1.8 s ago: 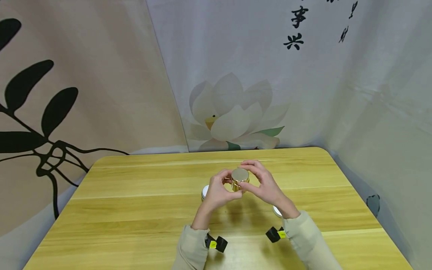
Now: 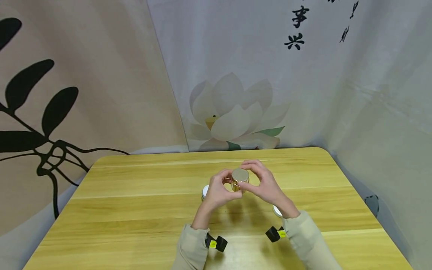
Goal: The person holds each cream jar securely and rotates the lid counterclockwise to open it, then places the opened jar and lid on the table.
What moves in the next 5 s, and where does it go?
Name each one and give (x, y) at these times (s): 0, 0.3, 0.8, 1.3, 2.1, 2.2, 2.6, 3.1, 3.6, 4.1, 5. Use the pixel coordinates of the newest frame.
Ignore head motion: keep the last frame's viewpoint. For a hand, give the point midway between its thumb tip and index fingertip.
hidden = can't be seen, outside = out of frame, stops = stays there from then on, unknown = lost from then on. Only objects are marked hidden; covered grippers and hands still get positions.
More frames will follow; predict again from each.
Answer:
gold jar lid: (240, 176) (241, 176) (240, 176) (240, 176) (241, 174) (241, 174) (246, 171) (256, 170) (265, 174) (270, 178) (268, 182)
right hand: (236, 176) (235, 175) (235, 174) (235, 175) (235, 174) (235, 173) (240, 171) (250, 171) (258, 174) (265, 178) (262, 183)

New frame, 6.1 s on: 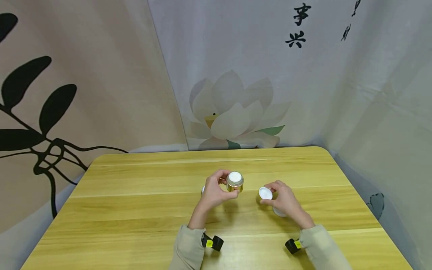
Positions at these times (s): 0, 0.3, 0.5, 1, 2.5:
gold cream jar: (235, 181) (235, 182) (235, 182) (235, 185) (237, 201)
left hand: (232, 184) (232, 184) (232, 184) (232, 186) (234, 203)

